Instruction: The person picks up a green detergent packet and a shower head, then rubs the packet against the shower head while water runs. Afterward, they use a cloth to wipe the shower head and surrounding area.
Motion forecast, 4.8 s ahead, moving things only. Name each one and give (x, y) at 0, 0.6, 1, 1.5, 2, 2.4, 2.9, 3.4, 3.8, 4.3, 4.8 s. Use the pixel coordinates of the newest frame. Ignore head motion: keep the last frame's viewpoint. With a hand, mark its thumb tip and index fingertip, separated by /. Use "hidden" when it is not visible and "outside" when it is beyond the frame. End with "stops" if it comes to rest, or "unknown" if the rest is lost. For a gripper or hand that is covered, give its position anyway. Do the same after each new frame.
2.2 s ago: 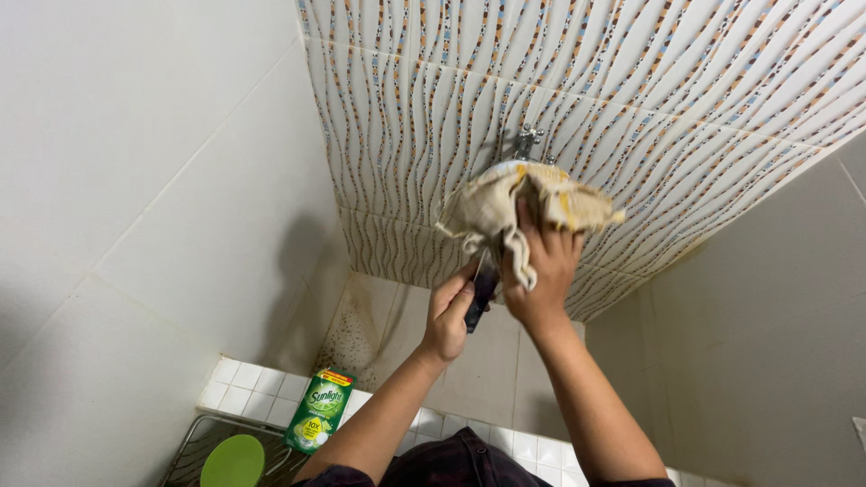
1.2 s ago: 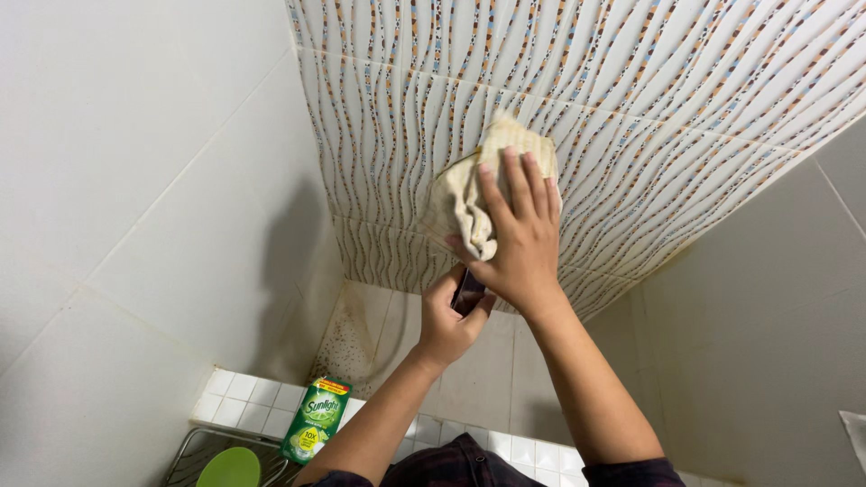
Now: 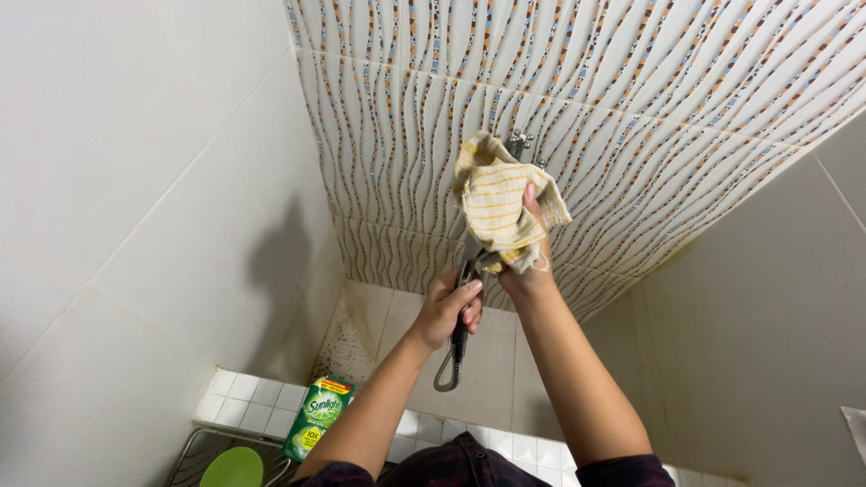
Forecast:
chrome handheld shower head with hose: (484, 203) (480, 200) (466, 204) (475, 199) (472, 199) (441, 189) (480, 208) (446, 194) (432, 188) (436, 168) (439, 165)
cream cloth with yellow stripes: (505, 206) (494, 185) (506, 203) (516, 228) (450, 268) (446, 307) (487, 284) (475, 263) (459, 264) (465, 318) (482, 302)
left hand: (477, 284)/(474, 294) (465, 268)/(471, 280) (468, 262)/(471, 267) (475, 255)/(477, 251) (434, 253)/(468, 228) (397, 246)/(452, 225) (445, 253)/(477, 243) (432, 242)/(460, 233) (425, 234)/(447, 229) (426, 226)/(448, 218) (444, 234)/(463, 220)
right hand: (535, 189)/(503, 173) (501, 215)/(505, 190) (485, 244)/(515, 225) (488, 237)/(500, 231) (449, 292)/(459, 263) (443, 332)/(452, 314) (480, 288)/(479, 264) (470, 263)/(461, 245) (454, 310)/(455, 273) (460, 336)/(456, 323) (487, 290)/(468, 278)

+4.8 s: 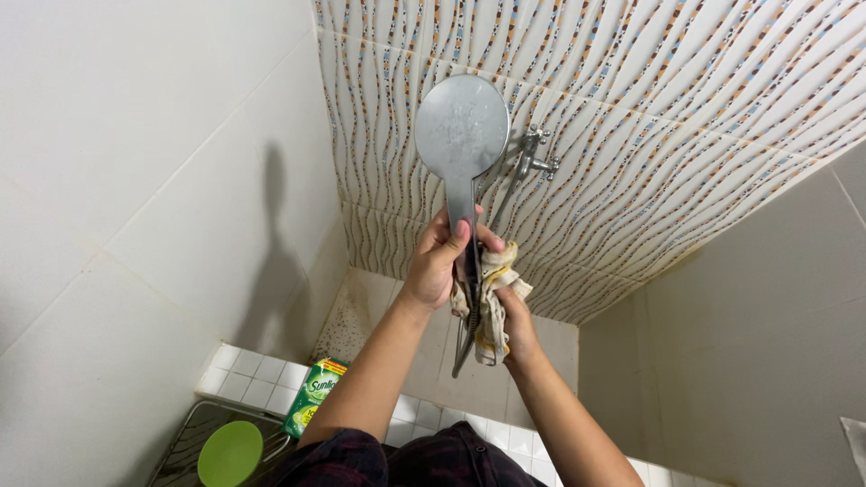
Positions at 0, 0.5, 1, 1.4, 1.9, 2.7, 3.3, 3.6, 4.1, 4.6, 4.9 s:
chrome handheld shower head with hose: (460, 152) (420, 154) (429, 143) (458, 153) (464, 150) (402, 116) (408, 82) (395, 73) (400, 77) (433, 61) (400, 60)
cream cloth with yellow stripes: (491, 295) (493, 276) (480, 295) (466, 330) (473, 320) (466, 345) (465, 349) (475, 335) (463, 309) (471, 309) (461, 341)
left hand: (462, 222)/(480, 209) (467, 216)/(465, 202) (455, 206)/(457, 215) (473, 225)/(466, 230) (465, 217)/(471, 199) (455, 212)/(438, 156) (461, 185)/(467, 185) (445, 170)/(462, 179) (459, 153)/(458, 145) (480, 140)/(462, 131) (456, 107)/(441, 112)
right hand: (497, 283)/(477, 270) (467, 307)/(479, 271) (468, 317)/(486, 296) (468, 335)/(458, 310) (469, 314)/(459, 298) (473, 343)/(459, 329) (466, 357)/(461, 330) (481, 336)/(470, 312) (454, 315)/(462, 286) (470, 318)/(469, 288) (453, 347)/(451, 318)

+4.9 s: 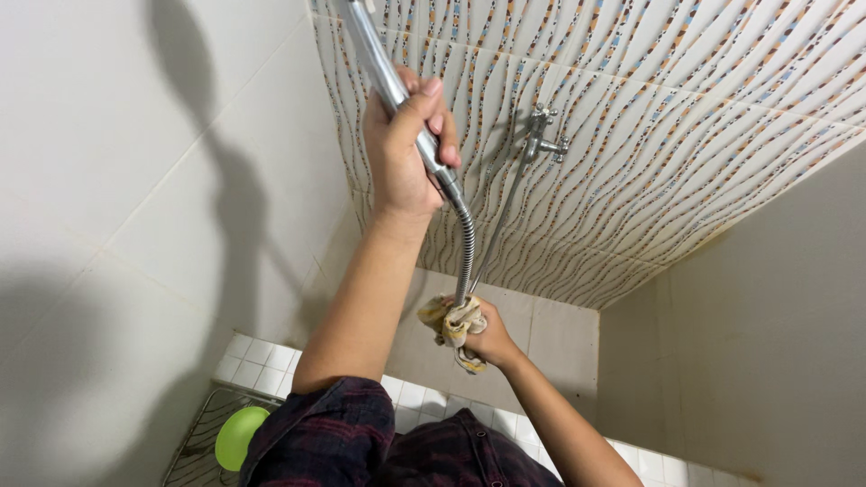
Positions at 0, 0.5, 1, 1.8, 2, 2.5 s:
chrome handheld shower head with hose: (365, 34) (404, 51) (495, 156) (464, 74) (453, 66) (417, 48)
cream cloth with yellow stripes: (457, 326) (497, 288) (517, 246) (493, 272) (494, 272) (480, 285)
left hand: (429, 84)/(414, 90) (447, 132)/(418, 131) (484, 241)/(479, 218) (473, 193)/(458, 186) (475, 180)/(458, 178) (475, 157)/(455, 159)
right hand: (449, 333)/(448, 303) (491, 288)/(492, 277) (505, 244)/(515, 234) (488, 270)/(488, 259) (499, 274)/(490, 251) (467, 287)/(475, 271)

